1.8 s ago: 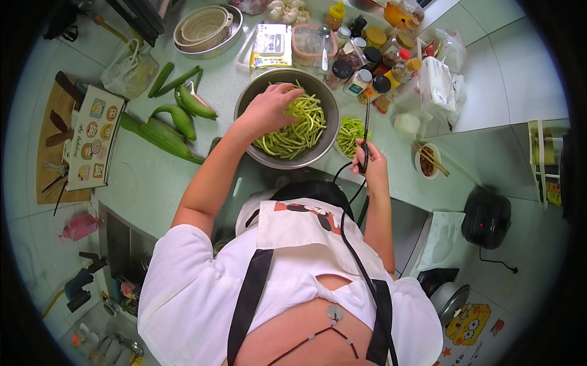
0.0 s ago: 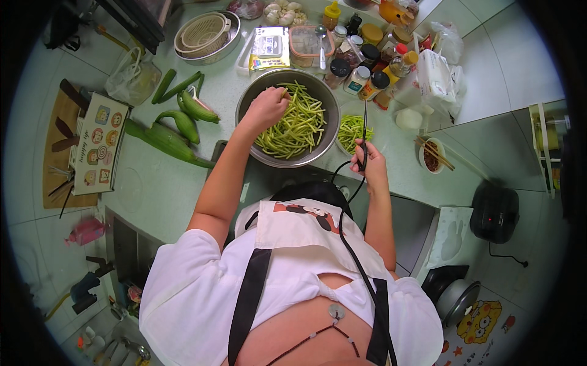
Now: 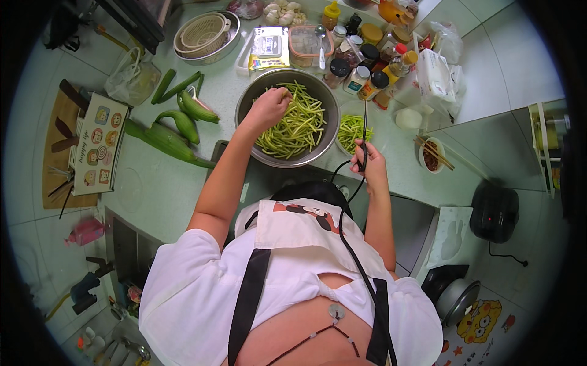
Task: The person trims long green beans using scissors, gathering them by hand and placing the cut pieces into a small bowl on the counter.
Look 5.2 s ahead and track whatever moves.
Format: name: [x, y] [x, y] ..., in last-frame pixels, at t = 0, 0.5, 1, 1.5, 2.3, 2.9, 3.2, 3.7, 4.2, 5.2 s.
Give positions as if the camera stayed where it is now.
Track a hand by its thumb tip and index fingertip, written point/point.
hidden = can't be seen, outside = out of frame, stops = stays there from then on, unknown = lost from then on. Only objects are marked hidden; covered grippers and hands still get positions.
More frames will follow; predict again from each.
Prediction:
bunch of long green beans: hidden [277, 105] [277, 112] [271, 111] [269, 114] [274, 93] [272, 98] [259, 97] [261, 102] [331, 107]
left hand: [285, 99]/[286, 98] [286, 110]/[275, 103] [290, 127]/[290, 102] [282, 121]/[280, 112] [286, 139]/[276, 118] [279, 104]/[273, 99] [276, 107]/[269, 98] [267, 107]/[265, 101] [266, 109]/[258, 95] [335, 95]/[338, 100]

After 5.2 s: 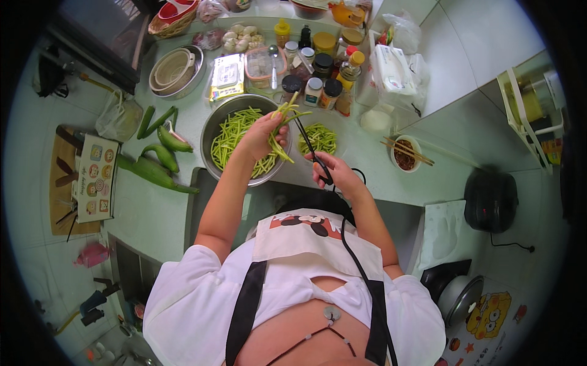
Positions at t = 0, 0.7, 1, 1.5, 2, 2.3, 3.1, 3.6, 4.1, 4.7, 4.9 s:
black-handled scissors: [313, 153] [335, 160] [336, 158] [335, 154] [335, 153] [333, 155] [332, 158] [335, 161] [334, 161] [339, 156] [340, 159]
bunch of long green beans: [279, 126] [312, 140] [310, 138] [308, 138] [309, 137] [310, 131] [312, 123] [312, 124] [313, 128] [306, 123] [311, 124]
left hand: [280, 114]/[285, 118] [322, 131]/[324, 138] [320, 128]/[321, 135] [318, 125]/[318, 134] [320, 125]/[318, 133] [316, 123]/[315, 128] [318, 126]/[316, 129] [317, 130]/[317, 128] [316, 137]/[311, 129] [310, 127]/[312, 126] [314, 130]/[315, 127]
right hand: [314, 165]/[307, 159] [333, 166]/[326, 162] [338, 164]/[330, 161] [337, 158]/[329, 157] [334, 157]/[327, 156] [331, 159]/[326, 158] [330, 167]/[326, 166] [332, 172]/[329, 168] [331, 171]/[328, 167] [336, 167]/[333, 163] [336, 167]/[333, 163]

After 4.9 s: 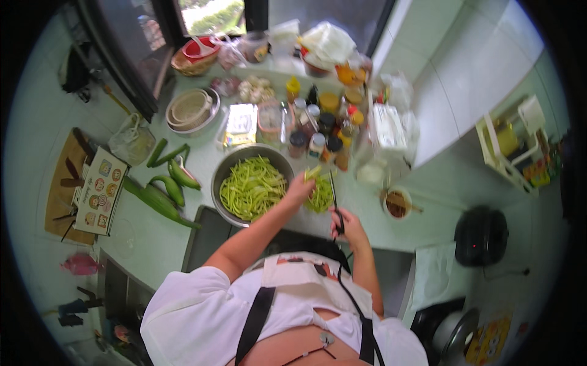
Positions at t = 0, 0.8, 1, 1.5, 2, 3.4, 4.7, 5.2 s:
bunch of long green beans: [311, 176] [312, 181] [309, 177] [303, 179] [307, 180] [305, 185] stops

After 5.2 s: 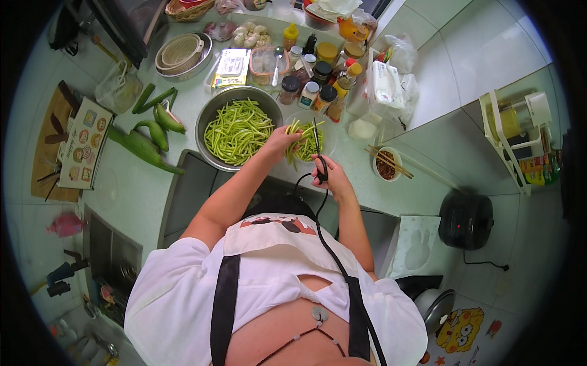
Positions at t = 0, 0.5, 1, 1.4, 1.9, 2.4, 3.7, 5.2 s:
black-handled scissors: [318, 154] [317, 155] [324, 158] [331, 160] [326, 160] [320, 152] [323, 157] [331, 154]
bunch of long green beans: [293, 136] [296, 135] [299, 126] [297, 122] [303, 122] [298, 126] [302, 130] [305, 124]
left hand: [300, 133]/[302, 131] [303, 132]/[304, 130] [305, 127]/[306, 125] [298, 117]/[299, 110] [299, 114]/[299, 109] [303, 124]/[301, 116] [309, 120]/[308, 119] [310, 122]/[312, 122]
right hand: [318, 159]/[313, 158] [315, 159]/[311, 161] [321, 163]/[317, 165] [330, 166]/[324, 166] [327, 168]/[320, 167] [318, 159]/[314, 158] [323, 163]/[317, 163] [329, 161]/[324, 159]

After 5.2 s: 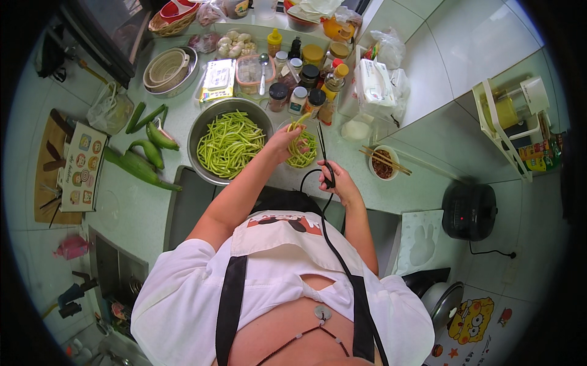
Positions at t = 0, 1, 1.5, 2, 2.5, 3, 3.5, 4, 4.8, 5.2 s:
left hand: [301, 128]/[303, 128] [304, 131]/[306, 132] [307, 138]/[307, 138] [307, 151]/[301, 141] [306, 142]/[305, 144] [302, 141]/[302, 137] [300, 138]/[303, 131] [301, 137]/[300, 136] [298, 144]/[303, 137] [301, 141]/[307, 136]
right hand: [324, 167]/[319, 165] [323, 169]/[320, 165] [320, 174]/[319, 169] [313, 173]/[312, 167] [315, 167]/[313, 162] [315, 166]/[312, 164] [324, 161]/[320, 159] [320, 163]/[313, 163] [324, 167]/[321, 168] [328, 176]/[325, 176]

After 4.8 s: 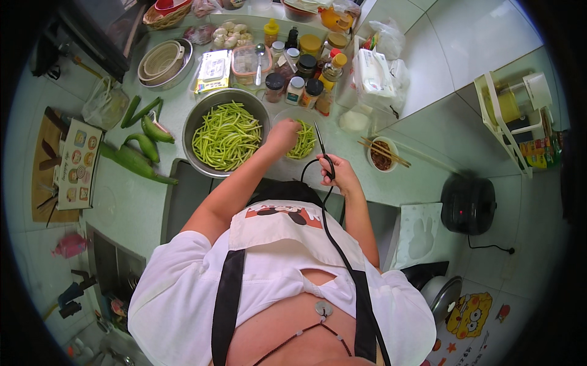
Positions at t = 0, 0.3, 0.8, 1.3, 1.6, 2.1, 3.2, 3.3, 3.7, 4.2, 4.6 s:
black-handled scissors: [325, 154] [328, 160] [327, 160] [312, 158] [317, 159] [327, 157] [308, 157] [307, 157] [303, 154] [299, 154] [297, 151]
bunch of long green beans: hidden hidden hidden hidden hidden hidden hidden hidden [222, 137] [221, 133] [215, 117]
left hand: [295, 135]/[299, 128] [298, 132]/[304, 127] [292, 129]/[293, 125] [292, 134]/[289, 132] [295, 138]/[292, 134] [293, 149]/[292, 146] [290, 136]/[288, 130] [276, 132]/[273, 122] [239, 154]/[231, 122] [235, 144]/[230, 133] [222, 121]/[225, 120]
right hand: [321, 159]/[318, 160] [326, 167]/[323, 167] [325, 167]/[321, 167] [311, 163]/[308, 165] [314, 164]/[312, 167] [324, 163]/[321, 165] [307, 164]/[305, 166] [306, 163]/[304, 165] [301, 161]/[299, 162] [297, 162]/[295, 161] [294, 157]/[293, 157]

